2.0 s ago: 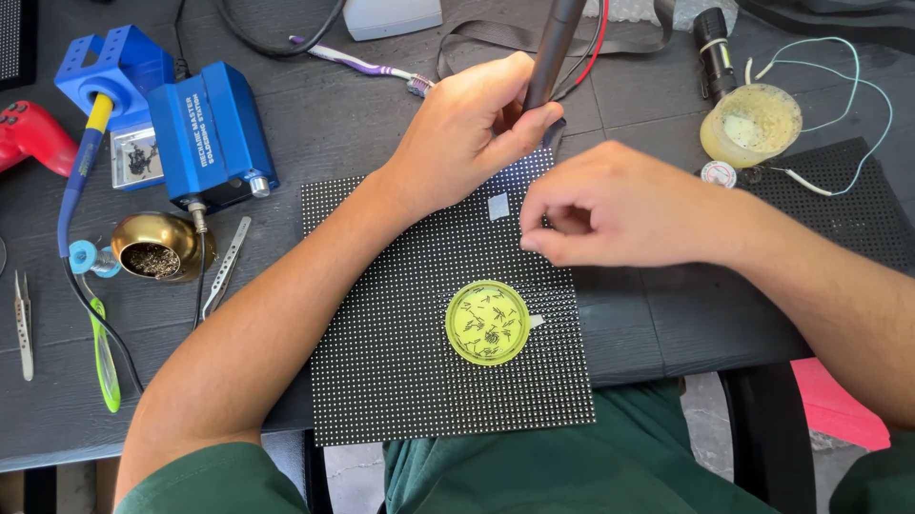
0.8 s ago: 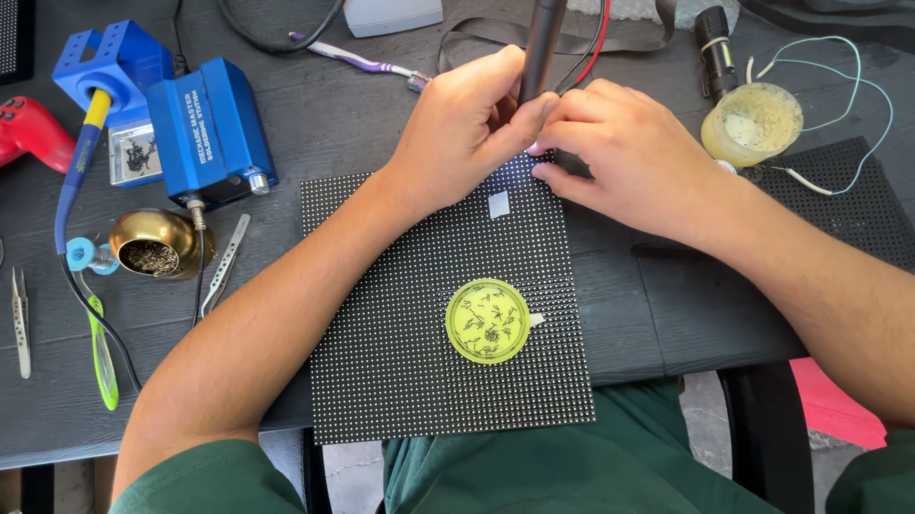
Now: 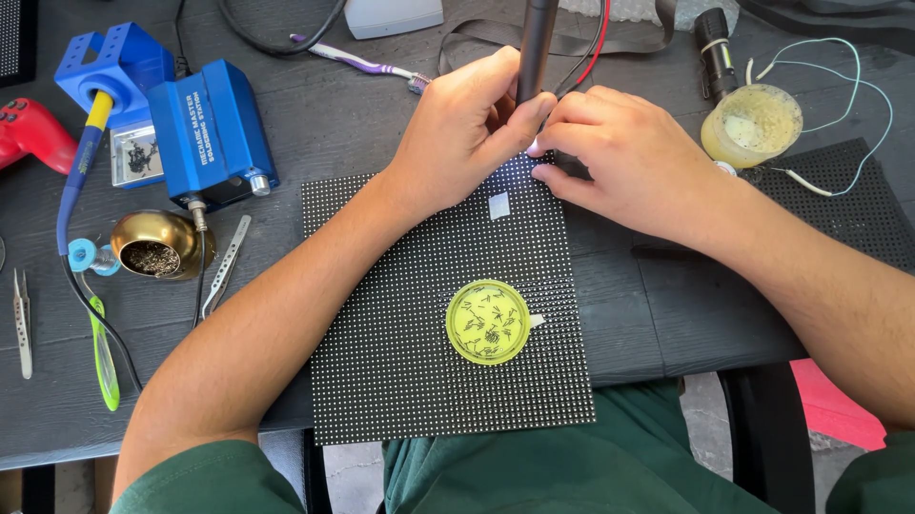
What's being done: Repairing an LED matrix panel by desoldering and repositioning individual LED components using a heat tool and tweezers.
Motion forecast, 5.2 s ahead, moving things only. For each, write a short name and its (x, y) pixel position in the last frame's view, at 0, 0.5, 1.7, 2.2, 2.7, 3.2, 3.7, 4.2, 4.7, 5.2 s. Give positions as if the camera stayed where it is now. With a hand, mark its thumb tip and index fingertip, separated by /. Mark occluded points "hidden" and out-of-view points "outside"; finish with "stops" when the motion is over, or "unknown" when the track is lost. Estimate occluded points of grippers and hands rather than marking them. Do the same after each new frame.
grey pen-style electric screwdriver: (535, 54) (532, 54) (490, 51) (479, 56) stops
left hand: (544, 99)/(513, 113) (545, 100)/(517, 111) (513, 100)/(481, 108) (500, 99)/(470, 103) (499, 98)/(467, 104) (501, 98)/(470, 109) stops
right hand: (542, 174)/(543, 152) (538, 169)/(546, 150) (521, 160)/(523, 146) (520, 147)/(526, 151) (523, 150)/(530, 154) (525, 154)/(532, 153) (496, 292)/(510, 296) (513, 184)/(524, 181) (519, 190)/(516, 162) (520, 189)/(519, 145)

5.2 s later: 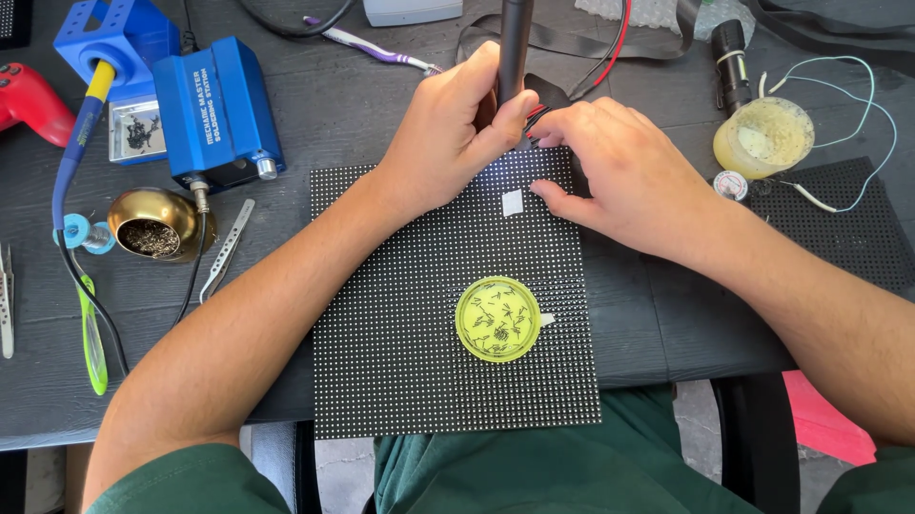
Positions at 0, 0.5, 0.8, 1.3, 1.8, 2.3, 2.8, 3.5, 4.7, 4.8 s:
grey pen-style electric screwdriver: (512, 57) (512, 58) (511, 58) (510, 59) (489, 48) (473, 47) (471, 50) (474, 56) stops
left hand: (527, 97)/(498, 106) (528, 99)/(503, 107) (527, 97)/(501, 106) (528, 98)/(503, 104) (515, 84)/(488, 96) (496, 79)/(457, 93) (491, 82)/(453, 95) (487, 90)/(478, 94) stops
right hand: (537, 188)/(539, 143) (537, 188)/(540, 140) (535, 187)/(540, 141) (536, 187)/(537, 154) (532, 183)/(506, 156) (531, 182)/(497, 161) (514, 259)/(498, 267) (534, 187)/(517, 199) (529, 194)/(519, 187) (528, 193)/(520, 187)

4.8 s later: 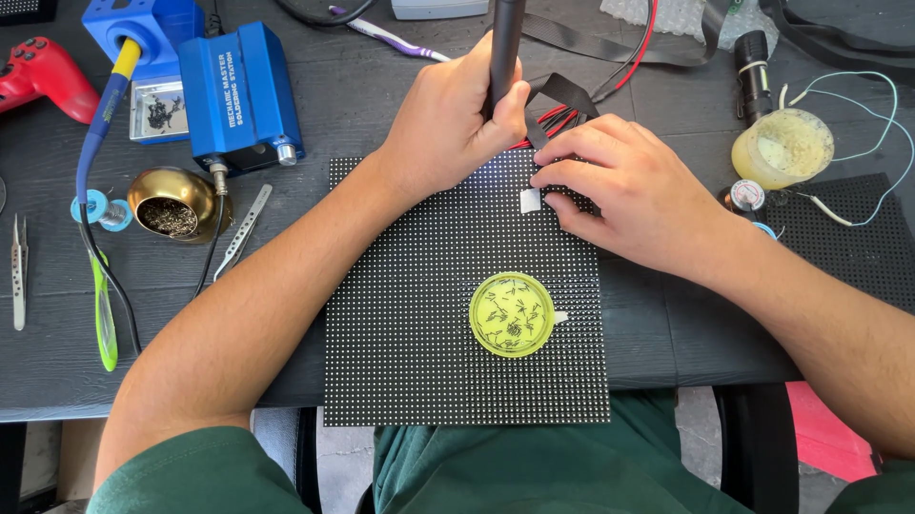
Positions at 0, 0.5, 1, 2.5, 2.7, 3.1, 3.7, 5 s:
grey pen-style electric screwdriver: (505, 54) (503, 53) (500, 53) (438, 38) (424, 38) (429, 44) (439, 49) (455, 54)
left hand: (518, 89)/(509, 91) (517, 89)/(510, 89) (514, 88)/(506, 88) (469, 51)/(466, 65) (456, 62)/(459, 25) (457, 69)/(459, 11) (462, 79)/(472, 46) (472, 88)/(470, 98)
right hand: (551, 191)/(543, 184) (552, 192)/(548, 183) (551, 193)/(541, 182) (518, 207)/(496, 166) (513, 207)/(487, 166) (511, 208)/(488, 154) (534, 186)/(519, 181) (520, 292)/(508, 293)

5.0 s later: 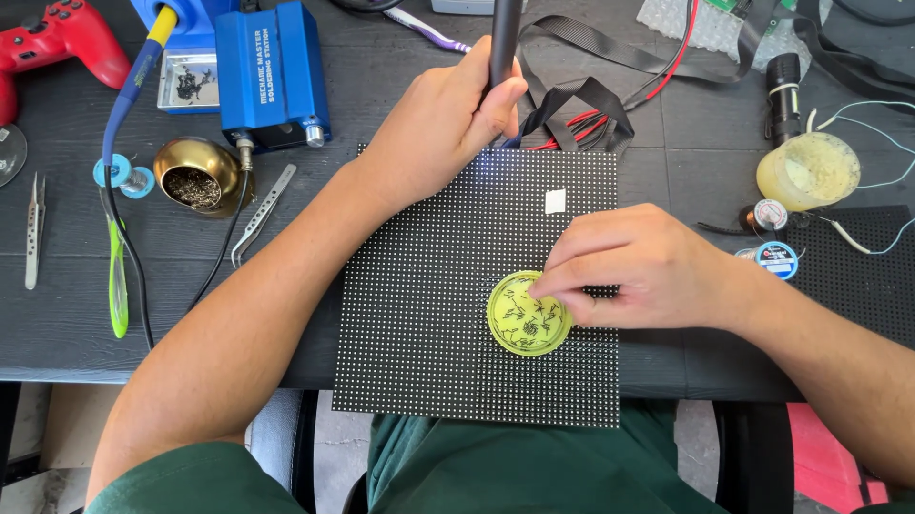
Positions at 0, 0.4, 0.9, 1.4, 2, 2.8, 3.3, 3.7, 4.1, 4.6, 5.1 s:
grey pen-style electric screwdriver: (503, 49) (500, 50) (500, 51) (499, 52) (497, 51) (496, 49) (489, 45) (496, 120) (498, 135) (560, 258) (521, 71)
left hand: (518, 83)/(512, 94) (518, 84)/(512, 93) (517, 85)/(512, 91) (516, 89)/(512, 94) (515, 87)/(510, 93) (511, 85)/(510, 93) (513, 89)/(508, 98) (492, 136)/(492, 134) (483, 149)/(476, 143) (547, 276)/(541, 283) (564, 97)/(555, 106)
right hand: (546, 291)/(535, 290) (589, 177)/(587, 158) (585, 187)/(595, 148) (584, 187)/(596, 148) (583, 187)/(592, 145) (594, 175)/(592, 153) (591, 177)/(593, 154) (592, 178)/(594, 155) stops

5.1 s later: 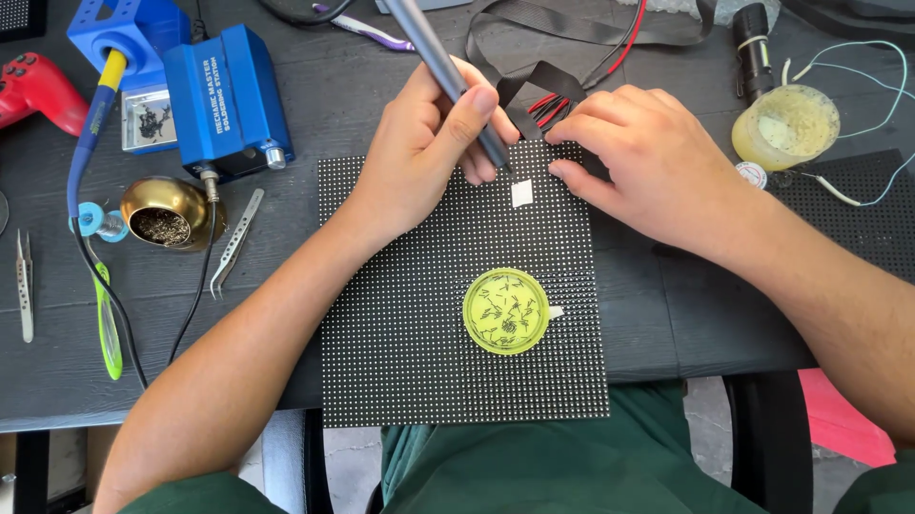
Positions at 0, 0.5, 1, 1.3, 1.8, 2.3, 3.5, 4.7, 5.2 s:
grey pen-style electric screwdriver: (446, 74) (450, 80) (455, 86) (452, 82) (455, 86) (452, 83) (437, 80) (426, 72) (345, 38)
small white tape square: (522, 193) (522, 193) (522, 193) (522, 193) (522, 193) (522, 193) (526, 208) (613, 165) hidden
left hand: (491, 96)/(490, 104) (488, 96)/(486, 100) (491, 99)/(489, 106) (491, 99)/(488, 105) (491, 99)/(489, 106) (489, 99)/(485, 105) (466, 83)/(465, 98) (448, 72)/(460, 85) (361, 3)/(374, 14)
right hand: (557, 171)/(558, 142) (557, 171)/(558, 142) (557, 171)/(558, 142) (557, 170)/(558, 141) (557, 169)/(558, 141) (558, 170)/(557, 142) (524, 194)/(532, 194) (617, 166)/(635, 140) (587, 156)/(576, 137)

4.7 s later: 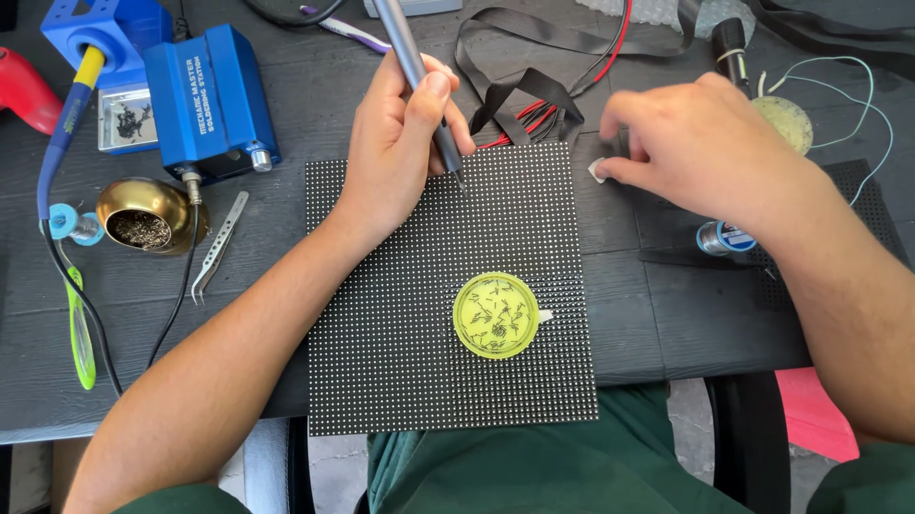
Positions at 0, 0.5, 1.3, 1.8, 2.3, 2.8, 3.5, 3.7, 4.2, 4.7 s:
grey pen-style electric screwdriver: (416, 74) (335, 39) (450, 144) (474, 212) (480, 216) (318, 77) (319, 81) (322, 92) (325, 109) (330, 104)
black perforated LED mask: (508, 214) (508, 214) (510, 210) (513, 212) (515, 214) (510, 203) (531, 107) (532, 105) (536, 103) (529, 110)
left hand: (438, 75)/(450, 88) (351, 4)/(364, 16) (473, 181)/(448, 181) (484, 281)/(454, 257) (493, 275)/(452, 254) (338, 2)/(358, 51) (324, 95)/(305, 72) (323, 113)/(307, 88) (328, 127)/(304, 111) (348, 114)/(315, 103)
right hand: (602, 171)/(619, 146) (573, 161)/(562, 142) (570, 154)/(568, 146) (576, 151)/(570, 144) (574, 147)/(574, 137) (570, 149)/(572, 128) (616, 75)/(634, 44) (619, 72)/(636, 41) (625, 63)/(644, 32) (612, 75)/(636, 46)

